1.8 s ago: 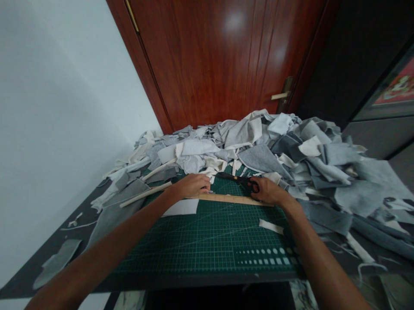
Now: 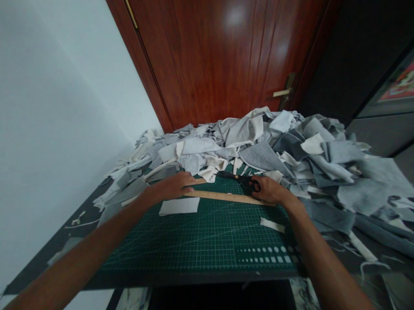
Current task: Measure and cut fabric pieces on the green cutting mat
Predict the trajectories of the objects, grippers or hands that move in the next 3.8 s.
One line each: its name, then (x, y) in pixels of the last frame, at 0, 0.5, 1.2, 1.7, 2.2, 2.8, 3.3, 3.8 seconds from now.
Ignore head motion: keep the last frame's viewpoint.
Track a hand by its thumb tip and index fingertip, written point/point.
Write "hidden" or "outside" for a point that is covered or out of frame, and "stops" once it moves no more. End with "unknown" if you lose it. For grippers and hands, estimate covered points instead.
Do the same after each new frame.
black scissors: (243, 180) (244, 180) (245, 181) (230, 188) (224, 195) (227, 196) (253, 180) (255, 185)
small folded gray fabric rectangle: (180, 206) (180, 212) (185, 204) (187, 198) (189, 206) (190, 205) (162, 191) (164, 193)
left hand: (193, 189)/(196, 184) (182, 211)/(181, 196) (193, 191)/(195, 187) (195, 184)/(202, 187) (200, 189)/(206, 197) (201, 191)/(208, 196) (167, 171)/(173, 174) (170, 174)/(177, 176)
right hand: (255, 194)/(251, 187) (255, 193)/(251, 187) (252, 194)/(253, 190) (236, 207)/(239, 198) (231, 215)/(233, 205) (240, 211)/(241, 213) (268, 190)/(262, 188) (194, 191)/(204, 189)

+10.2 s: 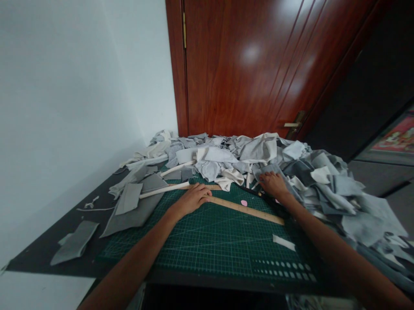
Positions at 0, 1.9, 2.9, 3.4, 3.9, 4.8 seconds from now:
wooden ruler: (243, 208) (211, 168) (191, 178) stops
large light gray fabric square: (294, 150) hidden (235, 206) (234, 205) (238, 222) (226, 240)
left hand: (210, 199)/(211, 199) (176, 172)/(179, 177) (218, 203)/(224, 198) (221, 207)/(222, 207) (229, 210)/(231, 211) (217, 207)/(214, 207)

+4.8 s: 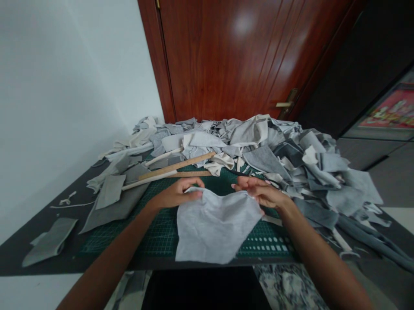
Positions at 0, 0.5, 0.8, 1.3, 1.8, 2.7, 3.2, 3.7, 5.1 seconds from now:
wooden ruler: (177, 166) (177, 166) (177, 166) (177, 166) (177, 166) (193, 167) (210, 197) (210, 201) (211, 202)
large light gray fabric square: (213, 226) (214, 218) (215, 222) (208, 217) stops
left hand: (203, 194)/(200, 194) (199, 186)/(207, 183) (213, 209)/(223, 202) (202, 216)/(216, 204) (198, 187)/(205, 183) (174, 175)/(180, 167) (200, 200)/(204, 197) (199, 200)/(203, 192) (208, 216)/(209, 203)
right hand: (245, 196)/(246, 188) (233, 187)/(230, 187) (224, 201)/(220, 204) (234, 184)/(233, 183) (236, 180)/(235, 177) (253, 165)/(250, 159) (230, 195)/(226, 192) (231, 204)/(229, 199) (237, 184)/(238, 184)

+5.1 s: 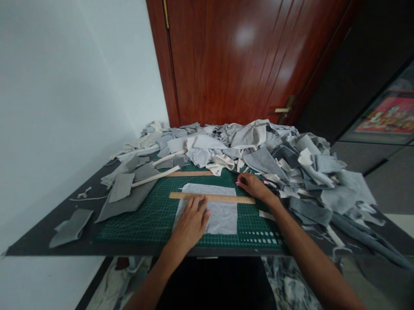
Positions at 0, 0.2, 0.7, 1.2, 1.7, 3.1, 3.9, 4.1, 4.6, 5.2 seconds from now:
pink tailor's chalk: (237, 183) (233, 180) (185, 191) stops
left hand: (209, 211)/(210, 199) (211, 214)/(210, 199) (213, 218)/(209, 202) (214, 218)/(210, 202) (215, 219)/(210, 201) (215, 219)/(209, 201) (215, 218)/(209, 202) (215, 218)/(209, 202) (214, 218)/(209, 202) (210, 217)/(209, 201)
right hand: (237, 183)/(238, 183) (231, 181)/(230, 182) (185, 191)/(185, 193) (181, 192)/(184, 194) stops

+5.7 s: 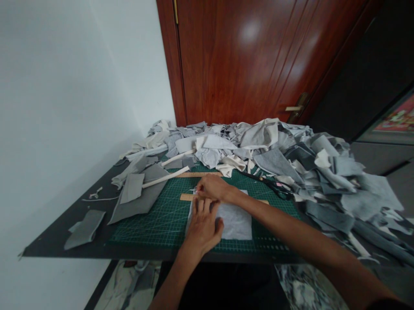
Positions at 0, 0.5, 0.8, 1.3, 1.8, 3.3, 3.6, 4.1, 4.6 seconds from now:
pink tailor's chalk: (195, 192) (202, 192) (209, 193) (224, 194) (241, 195) hidden (243, 196) (215, 191) (229, 194)
right hand: (199, 192)/(199, 195) (204, 193)/(205, 196) (210, 193)/(210, 196) (225, 195)/(224, 196) (242, 196)/(241, 197) unknown

